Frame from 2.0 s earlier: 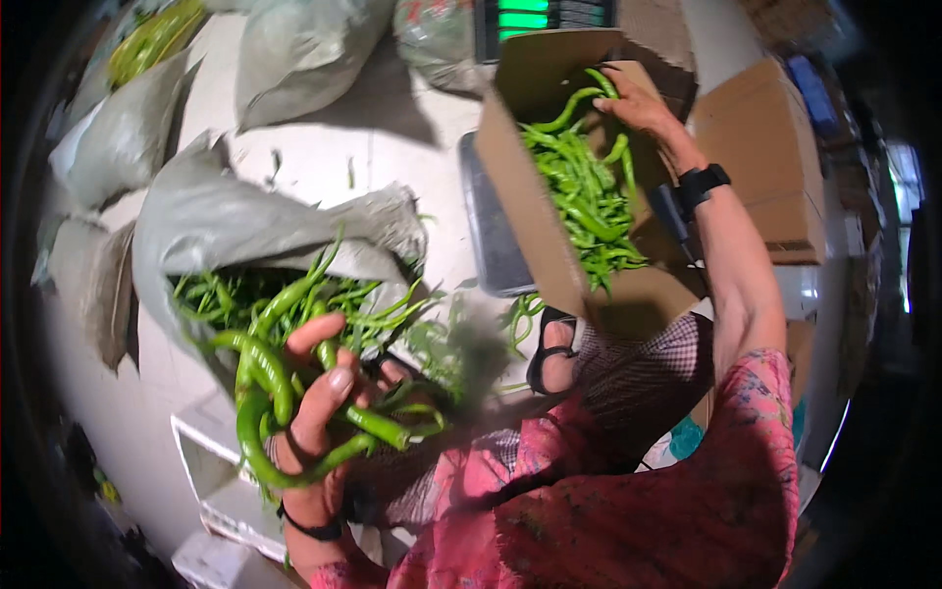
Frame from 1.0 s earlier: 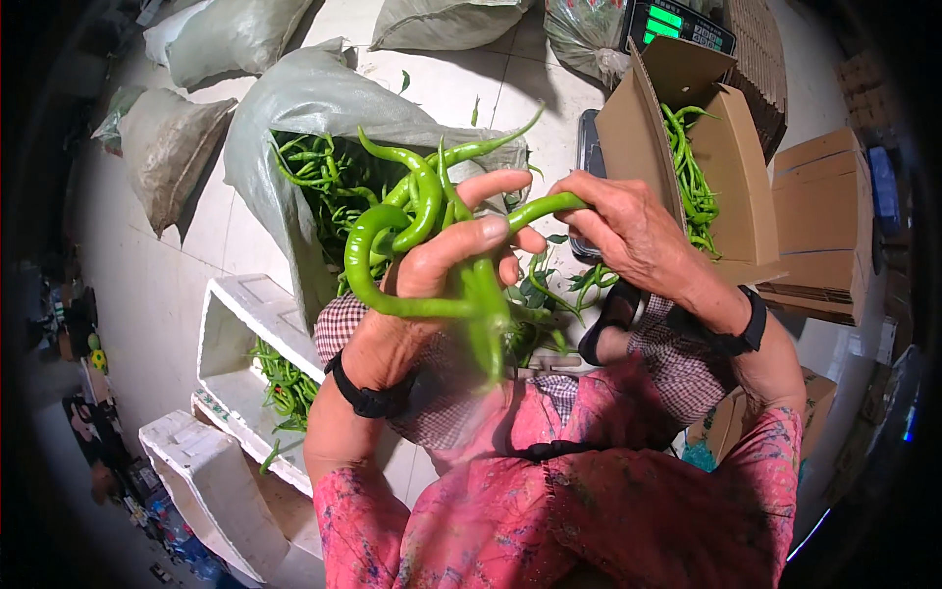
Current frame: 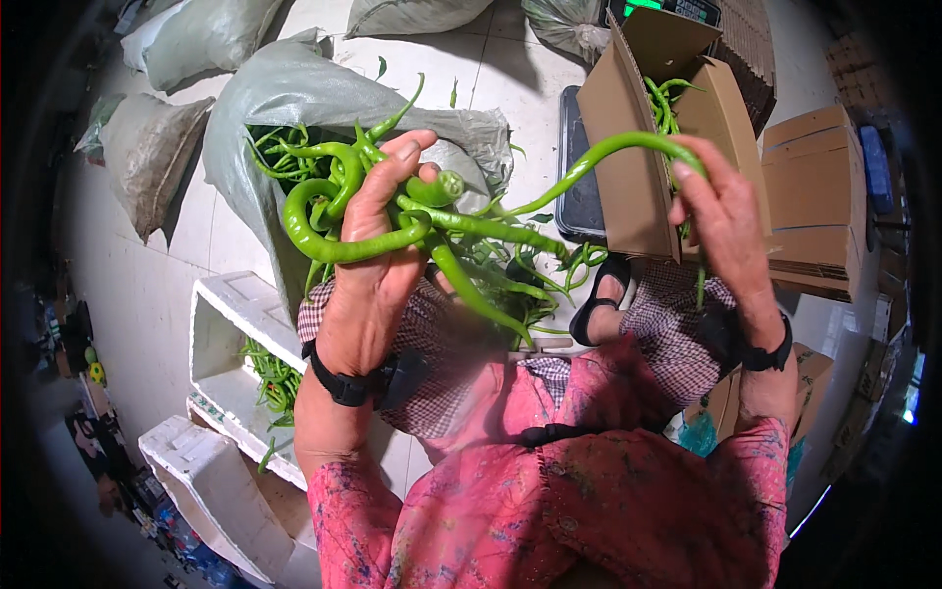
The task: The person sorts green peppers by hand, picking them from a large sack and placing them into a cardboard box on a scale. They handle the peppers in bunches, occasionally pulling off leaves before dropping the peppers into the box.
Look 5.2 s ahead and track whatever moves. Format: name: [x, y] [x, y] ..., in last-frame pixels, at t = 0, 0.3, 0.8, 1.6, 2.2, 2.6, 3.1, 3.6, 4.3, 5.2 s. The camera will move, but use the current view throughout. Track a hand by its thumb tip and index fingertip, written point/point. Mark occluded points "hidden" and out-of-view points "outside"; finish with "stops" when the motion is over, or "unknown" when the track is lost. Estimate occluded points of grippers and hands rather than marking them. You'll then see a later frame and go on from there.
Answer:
bunch of green peppers: [375, 206] [379, 199] [406, 211] [392, 195] [367, 196] [366, 195] [375, 190] [428, 193] [491, 182] [432, 166]
long arched green pepper: [636, 140] [709, 124] hidden hidden hidden hidden hidden hidden hidden hidden
pair of slender green peppers: hidden hidden [511, 227] [497, 248] [509, 215] [608, 172] [738, 171] hidden hidden hidden
curled green peppers: hidden hidden hidden hidden hidden hidden hidden hidden [622, 142] [778, 151]
left hand: [404, 151]/[423, 136] [416, 146]/[438, 130] [472, 163]/[489, 155] [414, 125]/[462, 134] [429, 137]/[444, 119] [442, 151]/[459, 135] [453, 157]/[475, 143] [511, 175]/[510, 176] [511, 198]/[508, 176] [485, 169]/[486, 156]
right hand: [682, 162]/[665, 147] [750, 152]/[754, 132] [512, 278]/[518, 234] [524, 291]/[514, 252] [498, 257]/[494, 237] [622, 179]/[590, 173] [742, 174]/[718, 152] [554, 259]/[554, 155] [630, 169]/[624, 144] [780, 157]/[773, 128]

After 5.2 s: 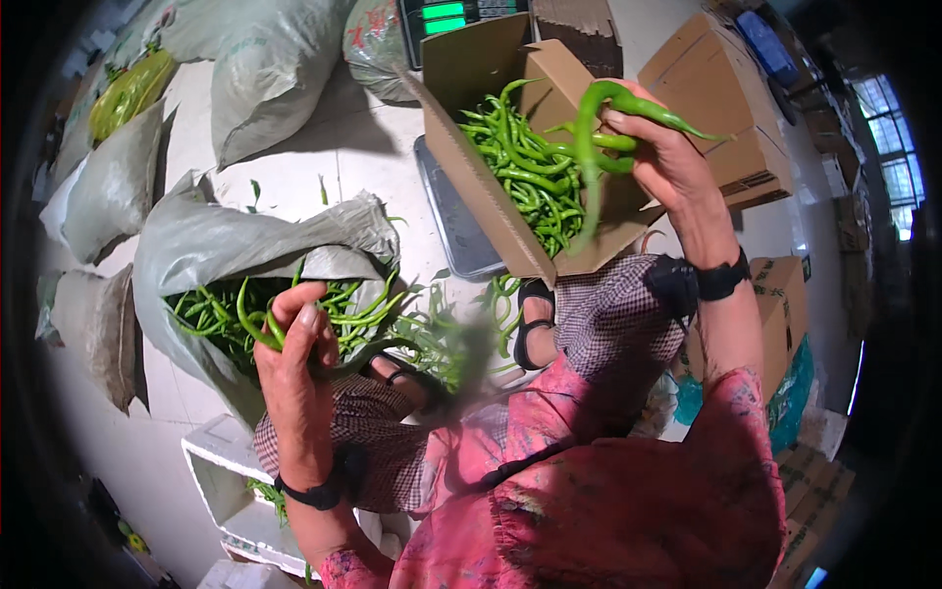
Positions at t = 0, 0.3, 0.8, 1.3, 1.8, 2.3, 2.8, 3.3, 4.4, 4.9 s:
bunch of green peppers: [272, 324] [284, 321] [292, 314] [284, 322] [345, 349] hidden hidden hidden hidden hidden
curled green peppers: [606, 118] [593, 132] [556, 216] [551, 226] hidden hidden hidden hidden hidden hidden
long hooked green pepper: hidden hidden hidden hidden hidden [421, 315] [459, 285] [536, 179] [518, 95] [516, 60]
small thin green pepper: hidden hidden hidden hidden hidden [363, 305] [434, 295] hidden hidden hidden
left hand: [309, 308]/[315, 289] [322, 308]/[325, 289] [333, 311]/[337, 294] [330, 310]/[337, 292] [292, 290]/[350, 268] [356, 301]/[387, 293] [452, 359]/[462, 354] [268, 494]/[252, 485] unknown
right hand: [615, 121]/[598, 92] [605, 135]/[596, 106] [597, 215]/[575, 172] [592, 223]/[583, 200] [421, 398]/[401, 350] [430, 325]/[406, 311] [442, 315]/[430, 304] [552, 201]/[494, 193] [561, 128]/[546, 124] [540, 83]/[525, 84]

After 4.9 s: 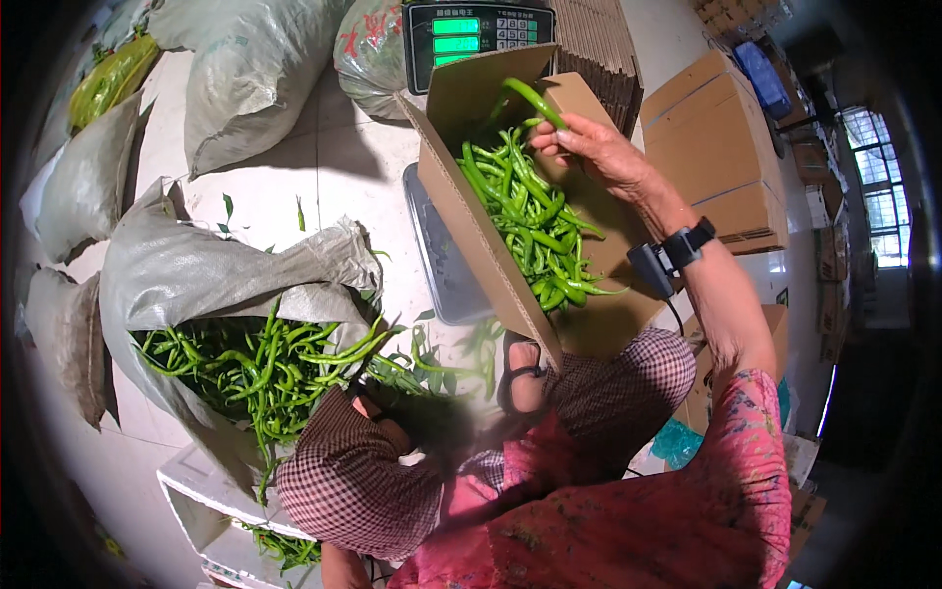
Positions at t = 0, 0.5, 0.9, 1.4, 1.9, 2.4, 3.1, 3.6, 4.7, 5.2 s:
long hooked green pepper: [536, 100] [563, 84] [566, 131] [491, 149] [523, 128] [525, 149] [507, 128] hidden hidden hidden
handful of green peppers with leaves: hidden hidden [248, 370] [271, 357] [296, 362] [302, 364] [278, 388] [180, 398] [336, 440] [344, 438]
straight green pepper: hidden hidden hidden hidden hidden hidden hidden hidden [442, 340] [443, 361]
thick curved green pepper: hidden hidden hidden hidden hidden hidden hidden [214, 440] [349, 490] [383, 466]
right hand: [559, 130]/[540, 126] [590, 134]/[583, 140] [596, 157]/[611, 159] [538, 368]/[532, 356] [556, 162]/[570, 156] [543, 163]/[559, 166] [535, 162]/[552, 151] [552, 299]/[538, 273] [450, 368]/[422, 362] [447, 405]/[437, 397]

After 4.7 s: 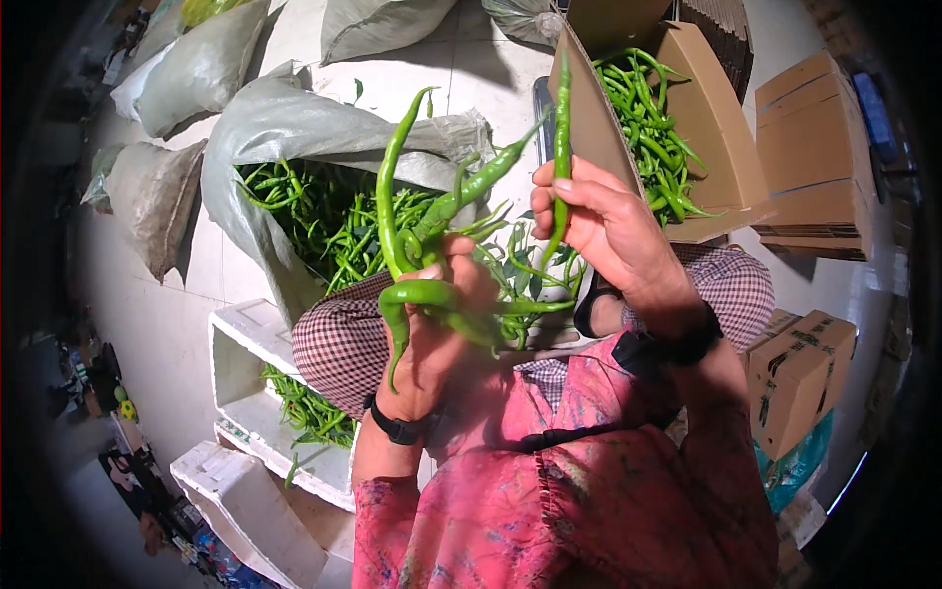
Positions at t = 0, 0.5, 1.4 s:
handful of green peppers with leaves: [430, 236] [436, 242] [436, 216]
straight green pepper: [561, 155] [554, 189] [755, 102]
thick curved green pepper: [419, 296] [463, 284] [742, 165]
left hand: [425, 267]/[455, 240] [455, 248]/[468, 224] [455, 249]/[452, 221]
right hand: [562, 178]/[536, 178] [546, 232]/[537, 230] [741, 150]/[720, 133]

